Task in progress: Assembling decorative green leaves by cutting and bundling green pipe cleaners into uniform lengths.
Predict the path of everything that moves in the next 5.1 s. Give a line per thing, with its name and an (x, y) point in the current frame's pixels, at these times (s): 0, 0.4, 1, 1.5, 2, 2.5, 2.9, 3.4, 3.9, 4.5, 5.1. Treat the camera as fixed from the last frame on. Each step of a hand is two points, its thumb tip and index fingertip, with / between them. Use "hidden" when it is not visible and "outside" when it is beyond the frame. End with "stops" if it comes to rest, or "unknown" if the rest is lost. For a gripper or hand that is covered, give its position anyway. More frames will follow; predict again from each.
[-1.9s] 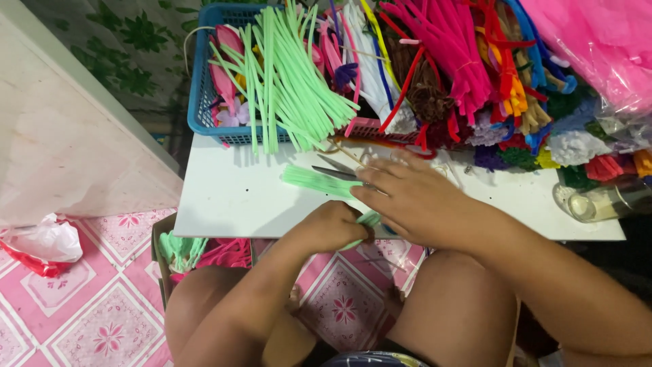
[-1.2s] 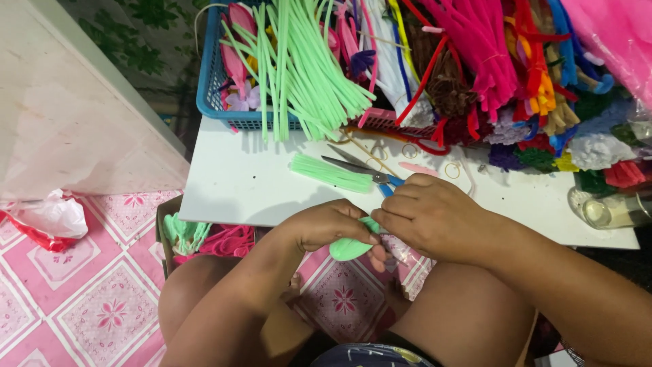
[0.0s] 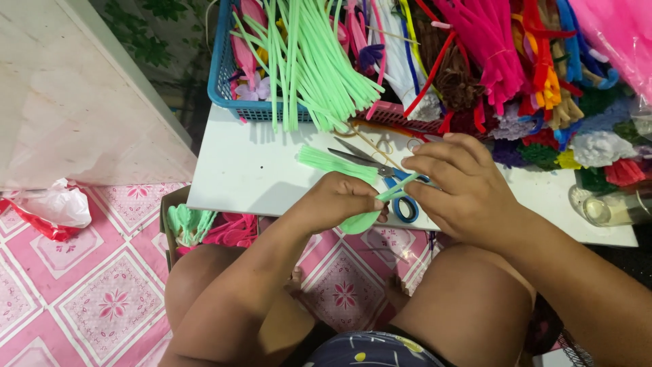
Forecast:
green pipe cleaner leaf: (364, 218) (392, 212) (389, 203) (378, 185) (370, 195) (383, 199) (373, 146) (378, 187) (371, 208) (368, 217) (281, 172)
left hand: (380, 206)/(382, 208) (384, 221)/(382, 225) (379, 214)/(376, 215) (373, 196)/(367, 200) (377, 182)/(379, 193) (376, 199)/(376, 201) (364, 178)/(345, 120) (379, 197)/(377, 199) (381, 201)/(374, 207) (377, 211)/(367, 216) (283, 162)/(275, 149)
right hand: (406, 189)/(409, 187) (394, 194)/(397, 190) (386, 191)/(393, 184) (385, 188)/(399, 187) (393, 185)/(398, 180) (396, 195)/(406, 197) (394, 187)/(398, 188) (389, 169)/(394, 161) (396, 183)/(382, 177) (391, 197)/(382, 191) (296, 103)/(297, 101)

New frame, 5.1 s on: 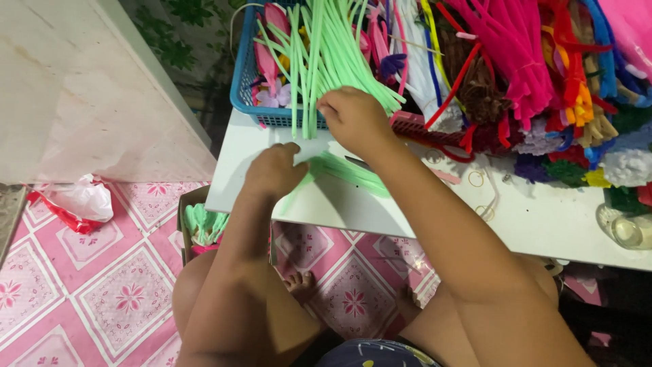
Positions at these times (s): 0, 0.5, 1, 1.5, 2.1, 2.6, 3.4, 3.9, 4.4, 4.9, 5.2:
folded green pipe cleaner bundle: hidden hidden (363, 82) (366, 60) (370, 146) (377, 135) (371, 75) (364, 85) (324, 122) (328, 127) (327, 141)
left hand: (304, 167)/(297, 154) (284, 143)/(285, 143) (324, 126)/(326, 124) (321, 125)/(322, 123) (324, 138)/(325, 134) (292, 134)/(291, 138) (359, 156)/(351, 157) (371, 163)/(367, 164) (369, 163)/(365, 167) (376, 170)/(373, 171) (360, 174)/(360, 162)
right hand: (322, 110)/(323, 108) (329, 93)/(335, 95) (385, 107)/(383, 98) (398, 85)/(391, 72) (405, 154)/(405, 146) (458, 141)/(459, 134) (388, 158)/(389, 155) (377, 174)/(377, 173) (378, 185)/(372, 178) (380, 176)/(372, 179) (382, 185)/(375, 196)

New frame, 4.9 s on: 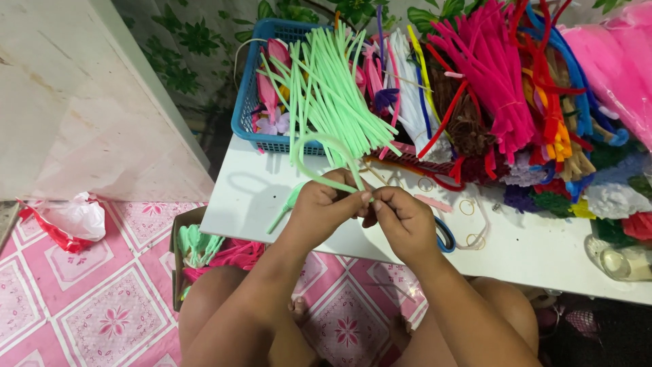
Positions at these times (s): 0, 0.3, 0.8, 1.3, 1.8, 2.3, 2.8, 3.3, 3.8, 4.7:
folded green pipe cleaner bundle: (322, 155) (321, 168) (328, 182) (329, 183) (320, 186) (335, 202) (350, 204) (352, 203) (348, 196) (356, 193)
short green pipe cleaner pieces: hidden hidden hidden hidden hidden (363, 180) (359, 188) (356, 199) (351, 194) (359, 192)
left hand: (368, 197)/(365, 197) (351, 201)/(352, 189) (299, 162)/(310, 159) (317, 174)/(321, 167) (312, 175)/(317, 171) (329, 192)/(332, 187) (343, 193)/(346, 187) (346, 194)/(349, 187) (342, 186)/(343, 182) (349, 183)/(348, 179)
right hand: (371, 203)/(364, 205) (374, 211)/(367, 222) (377, 209)/(371, 217) (378, 207)/(371, 208) (370, 200)/(368, 195) (382, 199)/(381, 192) (381, 208)/(379, 205) (370, 216)/(368, 214) (370, 223)/(367, 215) (378, 207)/(369, 196)

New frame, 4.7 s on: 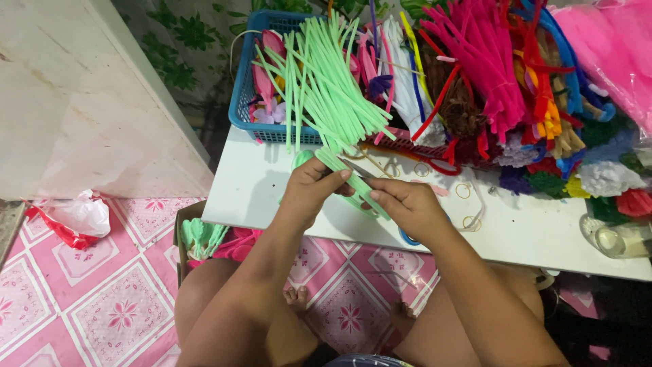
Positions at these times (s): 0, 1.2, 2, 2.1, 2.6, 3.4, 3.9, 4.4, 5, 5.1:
folded green pipe cleaner bundle: (354, 183) (372, 218) (396, 204) (394, 202) (409, 193) (418, 188) (367, 229) (358, 187) (328, 161) (329, 159)
long green pipe cleaner: hidden hidden hidden hidden hidden hidden hidden (335, 80) (353, 104) (360, 160)
left hand: (347, 174)/(346, 169) (367, 220)/(364, 220) (386, 203)/(384, 206) (390, 194)/(388, 197) (426, 169)/(422, 172) (427, 185)/(418, 202) (376, 222)/(355, 237) (365, 188)/(347, 207) (338, 151)/(336, 168) (337, 150)/(338, 167)
right hand: (377, 196)/(368, 186) (382, 227)/(383, 234) (400, 207)/(404, 209) (402, 199)/(406, 204) (422, 181)/(421, 194) (414, 212)/(402, 211) (381, 210)/(375, 209) (329, 78)/(327, 75) (377, 131)/(380, 129) (385, 178)/(385, 175)

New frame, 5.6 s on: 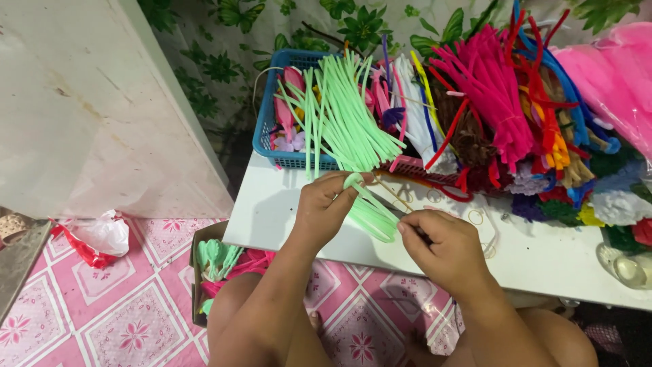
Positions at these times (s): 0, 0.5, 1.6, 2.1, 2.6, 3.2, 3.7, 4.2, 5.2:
folded green pipe cleaner bundle: (354, 187) (354, 185) (391, 227) (403, 234) (403, 246) (398, 278) (388, 298) (391, 287) (380, 286)
long green pipe cleaner: (379, 205) (378, 205) (407, 261) (407, 268) (409, 270) (427, 236) (496, 245) (497, 235) (470, 334)
left hand: (358, 183)/(366, 186) (359, 182)/(365, 191) (383, 226)/(374, 225) (395, 235)/(388, 239) (396, 250)/(389, 250) (406, 271)/(383, 280) (400, 288)/(384, 298) (402, 274)/(406, 278) (394, 271)/(396, 276)
right hand: (401, 227)/(399, 225) (396, 226)/(393, 225) (427, 197)/(417, 191) (406, 209)/(392, 201) (422, 200)/(402, 204) (432, 232)/(425, 199) (415, 279)/(419, 276) (424, 274)/(434, 273) (423, 269)/(415, 266)

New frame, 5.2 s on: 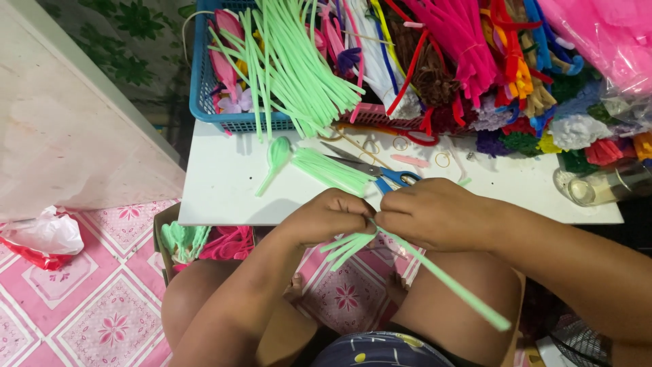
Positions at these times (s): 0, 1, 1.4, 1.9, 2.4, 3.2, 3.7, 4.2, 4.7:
folded green pipe cleaner bundle: (350, 245) (380, 210) (373, 221) (363, 199) (354, 186) (363, 183) (374, 188) (366, 199) (350, 187)
long green pipe cleaner: (443, 277) (363, 178) (356, 182) (331, 164) (350, 173) hidden hidden hidden hidden
left hand: (364, 226)/(366, 231) (382, 212)/(379, 211) (368, 208)/(368, 214) (358, 180)/(352, 186) (345, 181)/(347, 165) (351, 194)/(348, 197) (365, 194)/(358, 203) (385, 208)/(398, 214) (351, 209)/(351, 171)
right hand: (392, 220)/(384, 219) (387, 207)/(395, 204) (390, 199)/(396, 197) (365, 190)/(366, 189) (371, 191)/(373, 193) (382, 186)/(380, 194) (359, 222)/(347, 208) (352, 228)/(353, 234) (357, 218)/(371, 226)

